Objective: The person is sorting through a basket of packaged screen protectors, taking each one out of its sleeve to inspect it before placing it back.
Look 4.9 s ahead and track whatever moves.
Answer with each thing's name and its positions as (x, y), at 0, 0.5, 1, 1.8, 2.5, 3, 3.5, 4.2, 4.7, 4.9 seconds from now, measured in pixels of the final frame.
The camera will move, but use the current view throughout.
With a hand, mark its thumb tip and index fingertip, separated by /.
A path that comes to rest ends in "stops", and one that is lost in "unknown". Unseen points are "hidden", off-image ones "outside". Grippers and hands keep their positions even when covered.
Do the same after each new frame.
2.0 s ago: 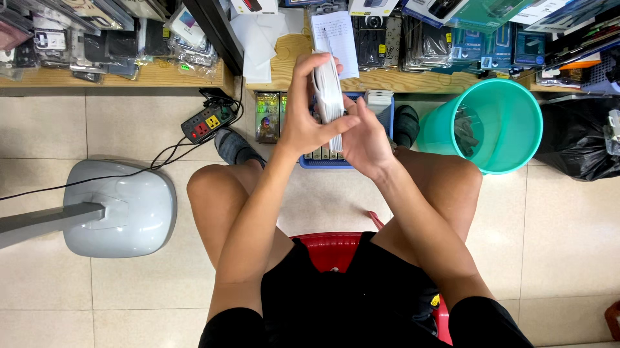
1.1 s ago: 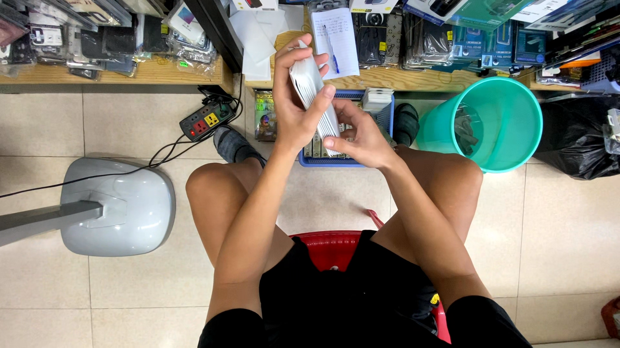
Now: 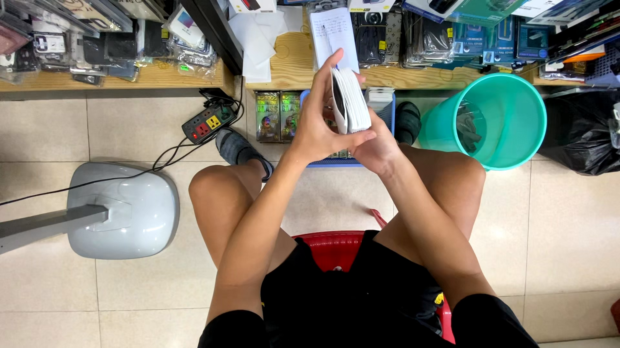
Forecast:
stack of white-sleeved screen protectors: (351, 100) (292, 85) (311, 87) (315, 122) (316, 136) (317, 152) stops
white protector sleeve: hidden hidden hidden hidden hidden (311, 89) (316, 104) (327, 106) (332, 101) (340, 114)
black screen protector with gorilla print: hidden hidden hidden hidden hidden hidden hidden (355, 92) (367, 80) (374, 86)
left hand: (375, 134)/(338, 53) (324, 76)/(275, 65) (328, 79)/(274, 60) (313, 76)/(282, 62) (311, 77)/(287, 65) (334, 78)/(296, 58) (327, 74)/(319, 69) (348, 124)/(343, 70) (356, 120)/(337, 67) (370, 137)/(356, 81)
right hand: (352, 107)/(335, 105) (330, 121)/(325, 108) (323, 118)/(323, 119) (315, 132)/(322, 134) (313, 134)/(319, 131) (321, 131)/(329, 114) (331, 137)/(329, 119) (357, 91)/(356, 94) (394, 75)/(382, 60) (358, 111)/(357, 67)

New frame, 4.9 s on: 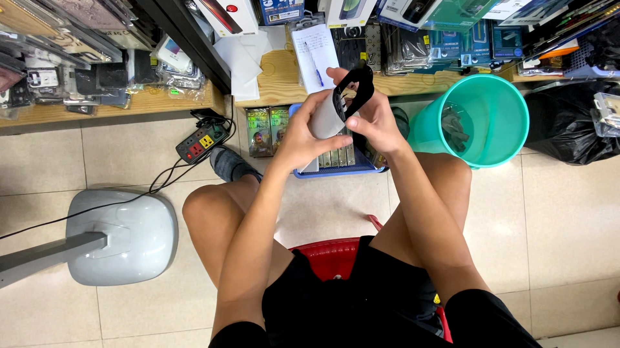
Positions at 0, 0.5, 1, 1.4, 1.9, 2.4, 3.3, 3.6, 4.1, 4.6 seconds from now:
white protector sleeve: (323, 124) (314, 122) (305, 94) (299, 85) (289, 83) (289, 82) (293, 81) (292, 83) (291, 83) (278, 92)
black screen protector with gorilla print: (351, 96) (402, 70) (339, 101) (327, 110) (321, 109) (321, 109) (324, 111) (325, 112) (323, 111) (313, 116)
left hand: (353, 144)/(335, 92) (314, 96)/(309, 77) (299, 91)/(309, 98) (300, 90)/(308, 105) (295, 89)/(304, 100) (295, 90)/(305, 100) (299, 93)/(306, 102) (300, 91)/(306, 102) (295, 91)/(308, 95) (282, 88)/(294, 103)
right hand: (337, 120)/(333, 80) (429, 72)/(390, 42) (364, 94)/(325, 89) (348, 105)/(316, 101) (343, 103)/(311, 102) (344, 103)/(310, 104) (347, 106)/(314, 103) (347, 109)/(313, 104) (346, 107)/(312, 101) (330, 111)/(301, 110)

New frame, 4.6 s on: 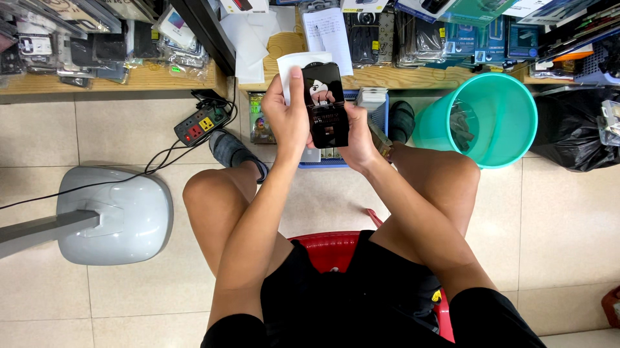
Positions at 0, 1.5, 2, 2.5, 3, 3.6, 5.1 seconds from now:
white protector sleeve: (291, 75) (298, 76) (295, 72) (294, 71) (292, 69) (315, 78) (311, 76)
black screen protector with gorilla print: (325, 104) (325, 87) (324, 87) (324, 86) (322, 86) (336, 99) (336, 98)
left hand: (295, 71)/(306, 88) (306, 69)/(314, 78) (306, 67)/(315, 77) (305, 72)/(315, 67) (304, 71)/(313, 67) (322, 78)/(328, 94) (325, 75)/(332, 85)
right hand: (344, 99)/(313, 97) (344, 94)/(347, 76) (346, 94)/(349, 79) (347, 97)/(347, 81) (331, 110)/(347, 81) (345, 97)/(360, 76) (363, 95)/(360, 73)

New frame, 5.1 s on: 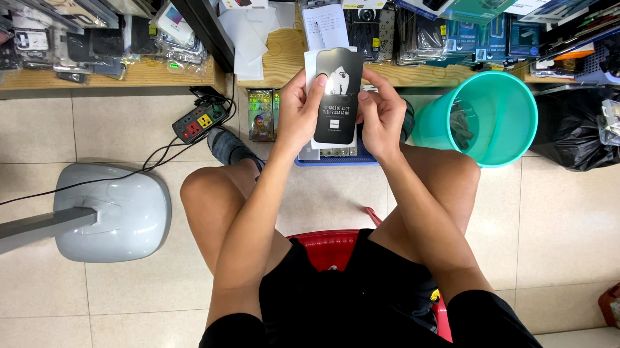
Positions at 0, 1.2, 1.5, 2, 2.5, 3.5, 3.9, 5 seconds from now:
white protector sleeve: (312, 73) (314, 83) (323, 87) (341, 107) (344, 127) (340, 134) (340, 134) (345, 137)
black screen protector with gorilla print: (337, 96) (345, 85) (351, 80) (420, 52) (400, 59) (399, 62) (402, 60) (379, 86)
left hand: (326, 73)/(333, 83) (332, 84)/(327, 66) (322, 76)/(324, 72) (344, 98)/(345, 101) (352, 109)/(322, 118) (354, 117)/(353, 116) (354, 118)/(353, 116) (358, 114)/(351, 125)
right hand: (364, 93)/(361, 71) (323, 109)/(364, 57) (334, 102)/(368, 57) (444, 63)/(430, 26) (427, 66)/(397, 34) (427, 65)/(394, 58) (430, 63)/(400, 57) (432, 66)/(400, 51)

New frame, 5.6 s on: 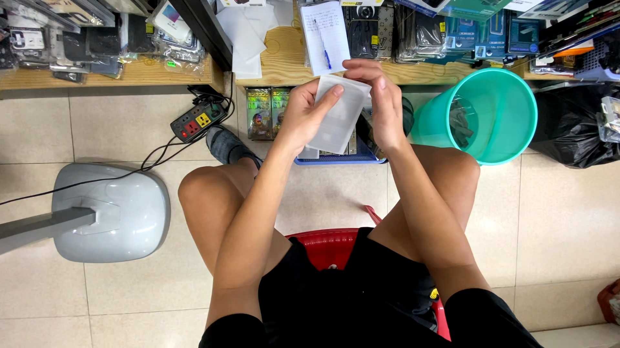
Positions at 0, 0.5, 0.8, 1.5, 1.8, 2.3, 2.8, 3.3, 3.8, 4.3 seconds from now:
white protector sleeve: (337, 115) (319, 82) (320, 80) (342, 126) (338, 128) (339, 141) stops
left hand: (339, 89)/(346, 86) (297, 67)/(310, 53) (305, 73)/(307, 55) (285, 65)/(294, 65) (286, 62)/(289, 60) (284, 65)/(284, 59) (281, 65)/(279, 58) (287, 65)/(284, 59) (330, 74)/(268, 53) (305, 71)/(266, 61)
right hand: (379, 79)/(347, 78) (311, 122)/(331, 74) (316, 112)/(332, 79) (333, 142)/(352, 131) (334, 149)/(346, 138) (315, 139)/(322, 135) (322, 142)/(322, 139) (305, 119)/(307, 117) (328, 109)/(330, 105) (324, 153)/(320, 120)

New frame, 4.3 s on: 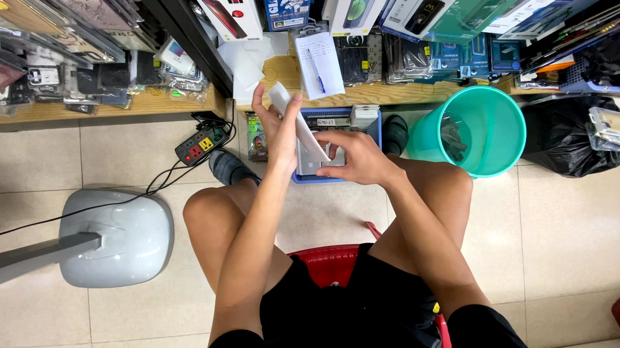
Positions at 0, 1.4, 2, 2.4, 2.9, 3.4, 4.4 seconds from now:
white protector sleeve: (300, 124) (324, 126) (337, 141) (335, 145) (304, 122) (306, 93) (303, 92)
black screen protector with gorilla print: hidden (353, 109) (371, 111) (384, 95) (380, 87) (336, 114) (331, 117)
left hand: (298, 95)/(262, 88) (335, 142)/(333, 91) (358, 158)/(354, 107) (356, 160)/(353, 107) (308, 101)/(283, 91) (299, 99)/(306, 98) (310, 97)/(317, 93)
right hand: (318, 170)/(313, 139) (374, 97)/(369, 102) (376, 131)/(366, 87) (381, 122)/(362, 79) (406, 93)/(372, 73) (361, 108)/(316, 112) (354, 114)/(320, 110)

